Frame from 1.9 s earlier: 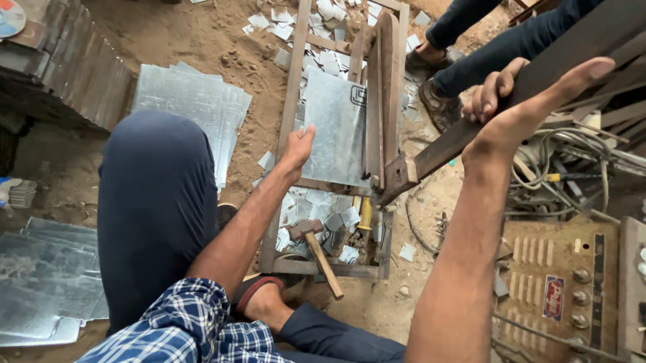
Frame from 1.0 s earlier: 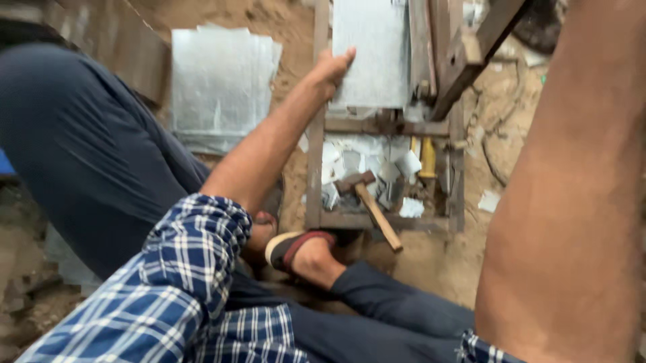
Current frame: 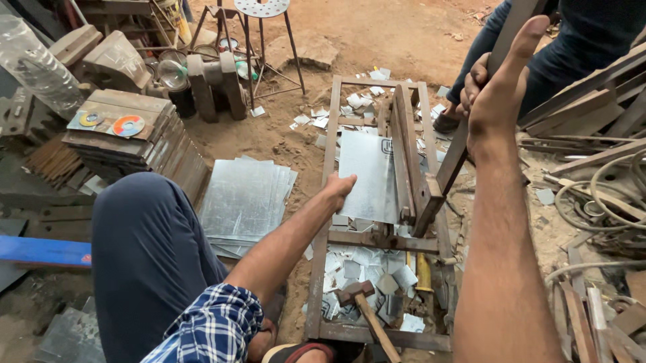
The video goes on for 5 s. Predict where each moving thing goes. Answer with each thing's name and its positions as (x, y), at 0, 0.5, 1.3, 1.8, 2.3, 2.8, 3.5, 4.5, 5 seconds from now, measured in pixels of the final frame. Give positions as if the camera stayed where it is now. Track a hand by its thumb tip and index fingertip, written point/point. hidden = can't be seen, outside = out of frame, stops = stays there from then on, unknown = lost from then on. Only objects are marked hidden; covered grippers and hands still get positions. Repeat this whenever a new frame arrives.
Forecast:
galvanized metal sheet: (367, 176) (368, 176) (370, 177) (370, 176) (370, 177) (369, 179) (366, 180) (273, 97) (270, 123)
long steel shear lever: (490, 76) (492, 80) (492, 78) (497, 76) (499, 80) (503, 83) (508, 88) (512, 84) (517, 91)
left hand: (360, 170)/(357, 172) (360, 172)/(353, 174) (360, 174)/(359, 175) (361, 172)/(358, 173) (361, 172)/(359, 173) (358, 176)/(360, 175) (345, 175)/(350, 179) (244, 129)/(258, 116) (233, 154)/(251, 146)
right hand: (544, 35)/(491, 82) (543, 40)/(492, 84) (548, 38)/(492, 82) (549, 40)/(495, 86) (553, 45)/(496, 84) (556, 47)/(500, 79) (555, 60)/(504, 92) (565, 52)/(505, 98) (561, 57)/(502, 104)

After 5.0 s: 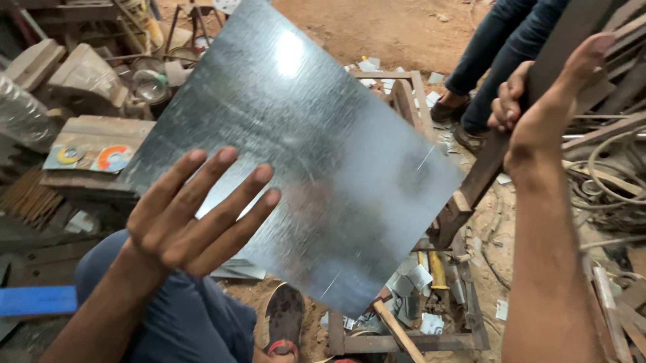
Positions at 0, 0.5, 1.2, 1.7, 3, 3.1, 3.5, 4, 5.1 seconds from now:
galvanized metal sheet: (293, 159) (324, 191) (350, 256) (349, 277) (340, 297) (343, 296) (352, 275) (355, 243) (374, 181)
long steel shear lever: (535, 91) (532, 93) (533, 82) (489, 162) (489, 162) (489, 162) (489, 162) (489, 162) (516, 96)
left hand: (255, 198)/(274, 188) (285, 215)/(300, 200) (308, 239)/(325, 222) (312, 256)/(329, 243) (304, 277)/(306, 277) (310, 284)/(302, 275) (324, 274)/(326, 262) (323, 243)/(323, 231) (356, 180)/(353, 175)
right hand: (604, 67)/(528, 111) (600, 55)/(529, 104) (600, 58)/(527, 98) (484, 294)/(432, 270) (375, 318)/(379, 302) (382, 316)/(381, 302) (391, 311)/(393, 291) (498, 272)/(478, 273) (589, 64)/(517, 100)

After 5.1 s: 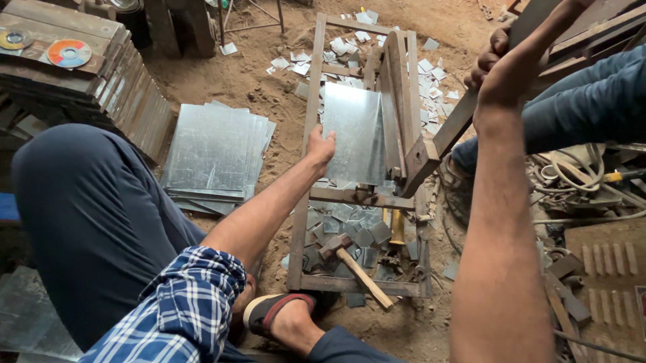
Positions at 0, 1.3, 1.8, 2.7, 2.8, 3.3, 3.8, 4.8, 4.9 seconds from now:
galvanized metal sheet: (353, 134) (357, 132) (356, 132) (356, 130) (356, 130) (355, 137) (357, 138) (385, 144) (385, 143)
long steel shear lever: (505, 58) (512, 56) (510, 57) (511, 55) (512, 54) (473, 300) (534, 141) (508, 68) (504, 68)
left hand: (335, 130)/(333, 126) (337, 129)/(333, 124) (338, 128)/(332, 122) (338, 128)/(327, 120) (338, 128)/(329, 121) (338, 131)/(328, 127) (341, 131)/(329, 127) (373, 141)/(370, 144) (372, 140)/(369, 143)
right hand: (582, 19)/(506, 56) (579, 36)/(501, 37) (584, 33)/(511, 64) (585, 39)/(512, 50) (579, 47)/(510, 59) (530, 302)/(477, 308) (597, 85)/(552, 134) (574, 27)/(518, 63) (583, 27)/(515, 62)

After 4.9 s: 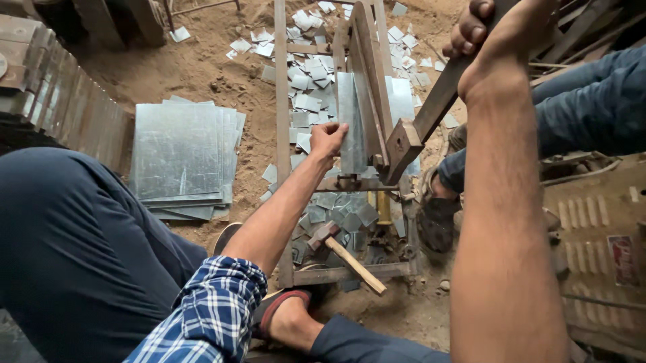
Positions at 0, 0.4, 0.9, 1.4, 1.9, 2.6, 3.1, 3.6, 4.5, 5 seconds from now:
galvanized metal sheet: (362, 123) (356, 120) (357, 118) (358, 117) (358, 117) (361, 124) (362, 120) (361, 118) (333, 116) (316, 115)
long steel shear lever: (479, 32) (479, 29) (485, 24) (487, 23) (488, 22) (474, 289) (523, 127) (497, 37) outside outside
right hand: outside/(492, 28) outside/(487, 21) outside/(495, 8) outside/(494, 11) outside/(497, 19) (524, 262)/(472, 272) (573, 82)/(525, 134) outside/(504, 34) outside/(487, 22) (534, 8)/(484, 45)

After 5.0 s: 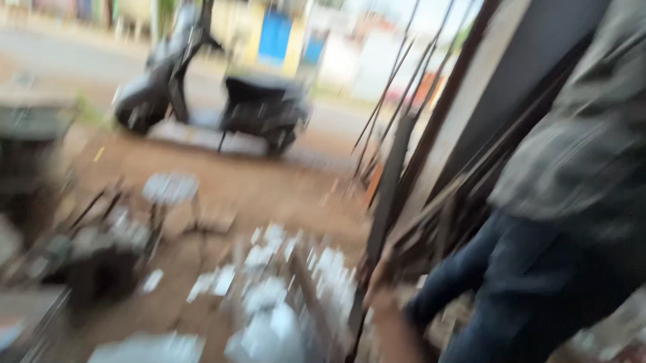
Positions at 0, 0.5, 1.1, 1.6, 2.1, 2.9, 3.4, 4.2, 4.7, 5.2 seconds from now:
galvanized metal sheet: (268, 340) (265, 351) (271, 359) (306, 336) (309, 330) (316, 324) (316, 325) (317, 324) (318, 323) (325, 321)
long steel shear lever: (378, 242) (369, 268) (368, 273) (367, 271) (367, 272) (367, 272) (367, 271) (368, 271) (367, 272) (382, 314)
left hand: (267, 356)/(263, 346) outside outside (291, 332)/(288, 342) (296, 328)/(292, 338) (296, 324)/(294, 332) (296, 325)/(293, 333) (296, 325)/(293, 332) (298, 325)/(292, 335) (298, 326)/(286, 338)
right hand: (385, 252)/(368, 273) (393, 242)/(376, 261) (406, 250)/(378, 264) (400, 245)/(375, 266) (400, 246)/(374, 260) (401, 247)/(374, 263) (399, 247)/(376, 265) (401, 248)/(375, 262) (404, 249)/(380, 270) (422, 310)/(397, 339)

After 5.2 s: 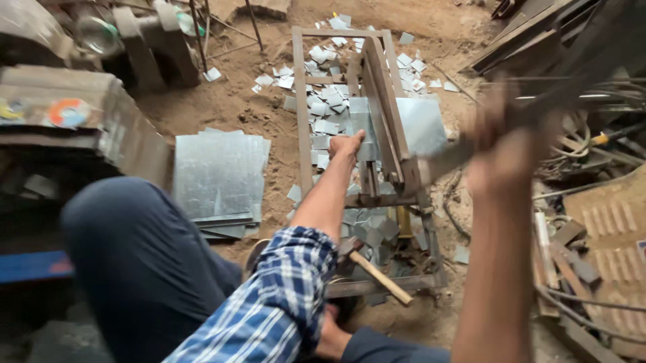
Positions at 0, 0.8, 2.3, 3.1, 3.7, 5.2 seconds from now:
galvanized metal sheet: (398, 127) (402, 130) (335, 199) (346, 225) (343, 240) (296, 215)
long steel shear lever: (510, 126) (486, 281) (460, 107) stops
small square metal offcut: hidden hidden hidden (375, 226) (362, 229) (349, 245)
left hand: (367, 129)/(353, 138) (369, 128)/(357, 135) (306, 184)/(306, 176) (317, 235)/(325, 229) (341, 254)/(352, 231) (318, 231)/(321, 229)
right hand: (569, 127)/(508, 160) (526, 284)/(489, 294) (383, 257)/(408, 237) (374, 233)/(383, 233) (370, 237)/(378, 239) (355, 252)/(353, 246)

